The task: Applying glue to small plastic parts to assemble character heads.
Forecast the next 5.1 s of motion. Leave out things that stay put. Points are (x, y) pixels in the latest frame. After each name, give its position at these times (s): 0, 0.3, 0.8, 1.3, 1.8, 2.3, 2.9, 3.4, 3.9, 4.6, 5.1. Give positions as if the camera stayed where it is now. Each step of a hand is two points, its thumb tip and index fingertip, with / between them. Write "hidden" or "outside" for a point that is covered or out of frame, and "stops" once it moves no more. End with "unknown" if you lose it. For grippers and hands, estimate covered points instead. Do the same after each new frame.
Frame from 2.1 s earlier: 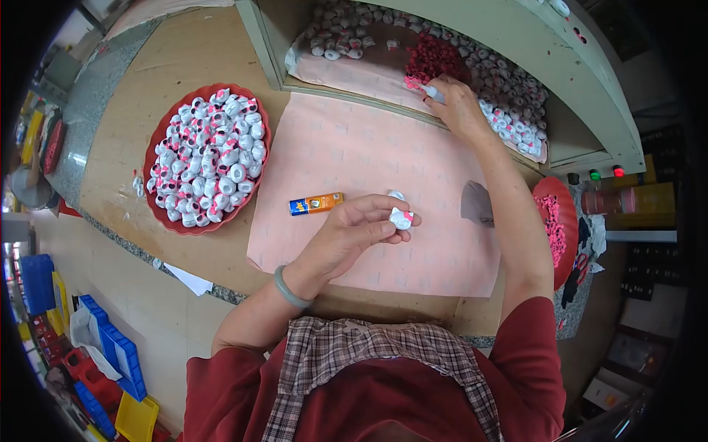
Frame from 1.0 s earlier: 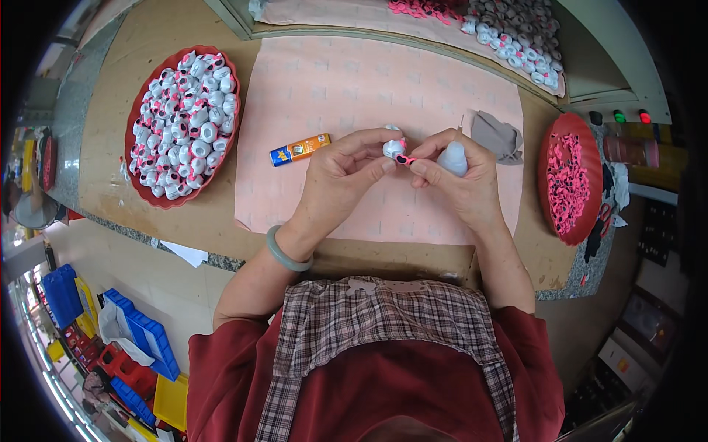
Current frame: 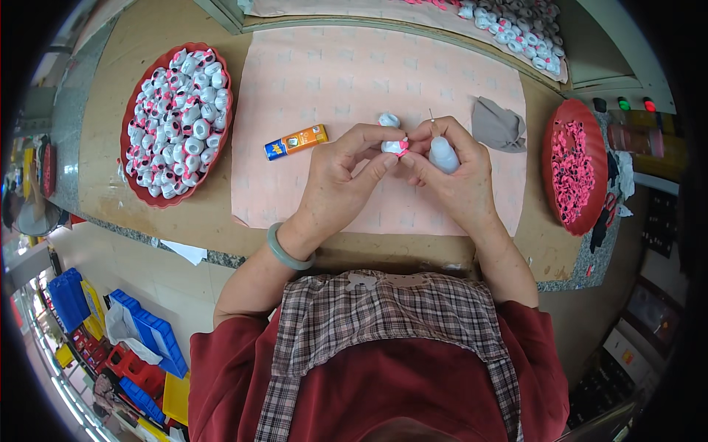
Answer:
translucent glue bottle: (442, 154) (443, 146) (438, 141) (448, 142) (456, 116) (459, 122) (459, 128) (463, 130) (462, 138) (462, 130) (457, 149)
white toy head with pink bow: (393, 147) (393, 147) (396, 152) (398, 141) (407, 123) (410, 125) (415, 119) (418, 119) (419, 124) (417, 121) (402, 140)
left hand: (394, 159)/(399, 133) (395, 158)/(401, 135) (396, 162)/(401, 141) (396, 151)/(402, 145) (407, 132)/(405, 124) (407, 137)/(410, 125) (415, 130)/(417, 119) (420, 132)/(423, 121) (421, 133)/(423, 125) (420, 130)/(421, 120) (403, 147)/(413, 136)
right hand: (408, 154)/(415, 140) (409, 154)/(415, 139) (409, 160)/(414, 147) (410, 142)/(425, 140) (421, 118)/(427, 109) (418, 131)/(432, 106) (422, 123)/(429, 127) (427, 118)/(431, 123) (426, 126)/(443, 122) (429, 120)/(445, 118) (422, 138)/(430, 142)

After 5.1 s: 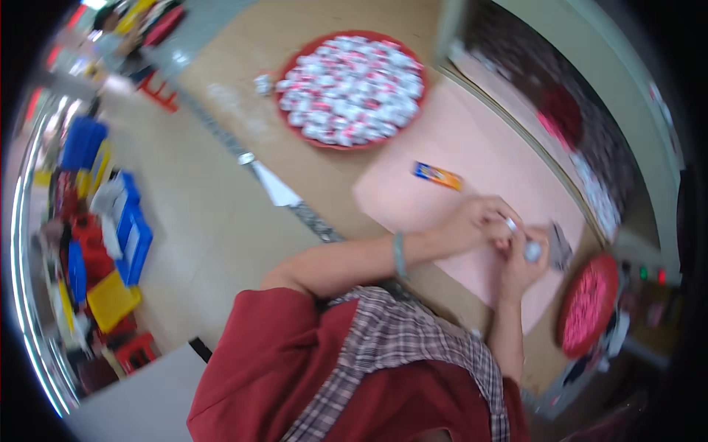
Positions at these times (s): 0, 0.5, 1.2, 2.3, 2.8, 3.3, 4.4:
translucent glue bottle: (532, 251) (540, 259) (546, 266) (539, 263) (535, 250) (559, 263) (557, 279)
white toy head with pink bow: (511, 224) (516, 240) (490, 190) hidden hidden hidden hidden
white toy head with pink bow: hidden (512, 212) (512, 212) hidden (509, 205) (517, 234) hidden
tiny pink sunglasses: hidden (516, 244) (497, 194) hidden hidden hidden hidden
left hand: (510, 229)/(517, 226) (509, 253)/(523, 231) (485, 197)/(493, 182) (495, 206)/(514, 211) (507, 213)/(518, 203) (513, 236)/(525, 223) unknown
right hand: (515, 232)/(519, 236) (525, 240)/(524, 245) (531, 246)/(530, 254) (524, 246)/(524, 254) (529, 250)/(535, 240) (557, 260)/(570, 246) (561, 284)/(579, 262)

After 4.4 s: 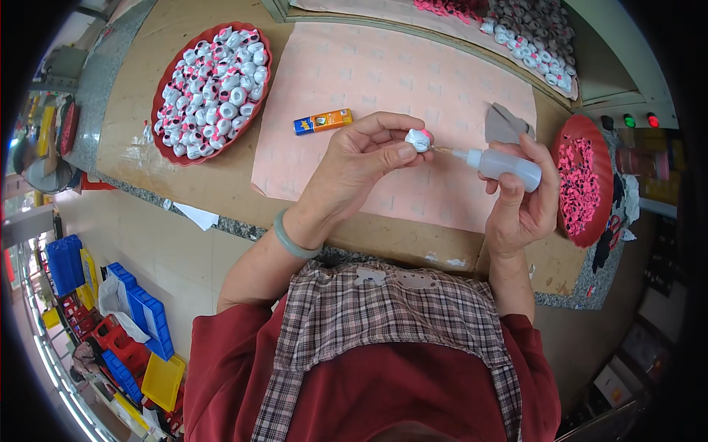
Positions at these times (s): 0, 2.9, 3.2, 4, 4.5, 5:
translucent glue bottle: (503, 168) (499, 164) (501, 164) (496, 162) (505, 144) (474, 90)
white toy head with pink bow: hidden (415, 141) (414, 141) (413, 140) (410, 129) (402, 114)
right hand: (511, 173)/(526, 134) (506, 169)/(518, 133) (503, 168)/(519, 134) (502, 163)/(510, 129) (507, 146)/(516, 120) (459, 92)/(462, 78)

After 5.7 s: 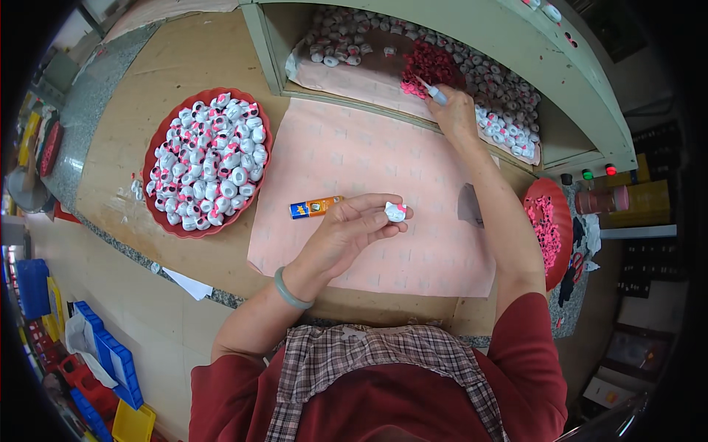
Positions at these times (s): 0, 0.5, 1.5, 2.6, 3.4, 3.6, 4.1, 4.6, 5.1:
translucent glue bottle: (437, 95) (457, 98) (459, 210) (430, 229) (420, 224) (417, 219) (427, 217) (428, 220) (437, 211)
tiny pink sunglasses: hidden hidden (421, 207) (404, 221) (397, 214) stops
right hand: (433, 101)/(434, 92) (443, 104)/(443, 97) (428, 211)/(427, 201) (405, 226)/(417, 214) (396, 219)/(404, 212) (396, 216)/(403, 210) (400, 218)/(408, 213) (400, 216)/(407, 216) (413, 208)/(415, 211)

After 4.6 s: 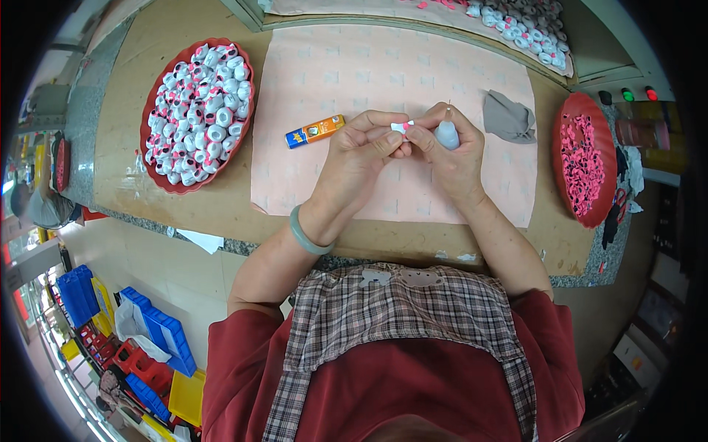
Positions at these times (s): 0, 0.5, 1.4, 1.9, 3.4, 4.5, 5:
translucent glue bottle: (447, 133) (456, 121) (485, 131) (484, 141) (515, 162) (505, 159) (507, 162)
white toy head with pink bow: hidden hidden (403, 128) (413, 128) (423, 137) stops
left hand: (397, 135)/(405, 119) (399, 133)/(407, 114) (258, 106)/(265, 80) (411, 137)/(423, 122) (414, 147)/(422, 122) (417, 146)/(424, 123) (406, 144)/(419, 122)
right hand: (411, 129)/(420, 130) (425, 119)/(429, 123) (460, 130)/(461, 121) (483, 132)/(477, 107) (522, 168)/(533, 126) (510, 164)/(521, 126) (510, 169)/(524, 129)

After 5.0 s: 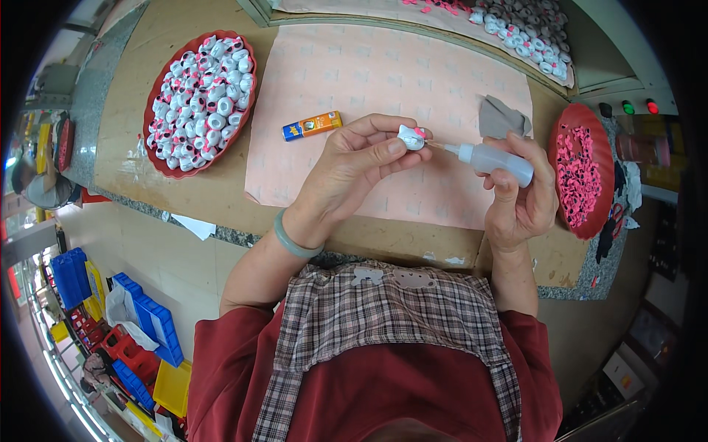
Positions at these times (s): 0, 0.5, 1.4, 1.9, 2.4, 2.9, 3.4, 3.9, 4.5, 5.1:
translucent glue bottle: (497, 162) (496, 162) (494, 163) (503, 149) (480, 72) (434, 9) (480, 97) (461, 134) (450, 149) (449, 146)
white toy head with pink bow: (413, 137) (411, 136) (408, 133) (409, 127) (396, 124) (397, 127) (397, 120) (401, 129) (399, 133) (400, 139)
tiny pink sunglasses: hidden hidden hidden hidden hidden hidden (439, 93) (409, 138) stops
left hand: (398, 140)/(413, 120) (396, 138)/(415, 120) (393, 135)/(411, 116) (394, 132)/(411, 114) (382, 126)/(399, 110) (383, 128)/(400, 111) (385, 125)/(399, 107) (398, 139)/(405, 114) (400, 144)/(405, 120) (400, 146)/(407, 127)
right hand: (500, 169)/(516, 131) (499, 168)/(514, 131) (500, 168)/(512, 132) (507, 151)/(516, 121) (451, 76)/(456, 65) (432, 10)/(435, 2) (447, 91)/(441, 87) (424, 137)/(425, 132) (415, 141)/(424, 136) (414, 145)/(425, 133)

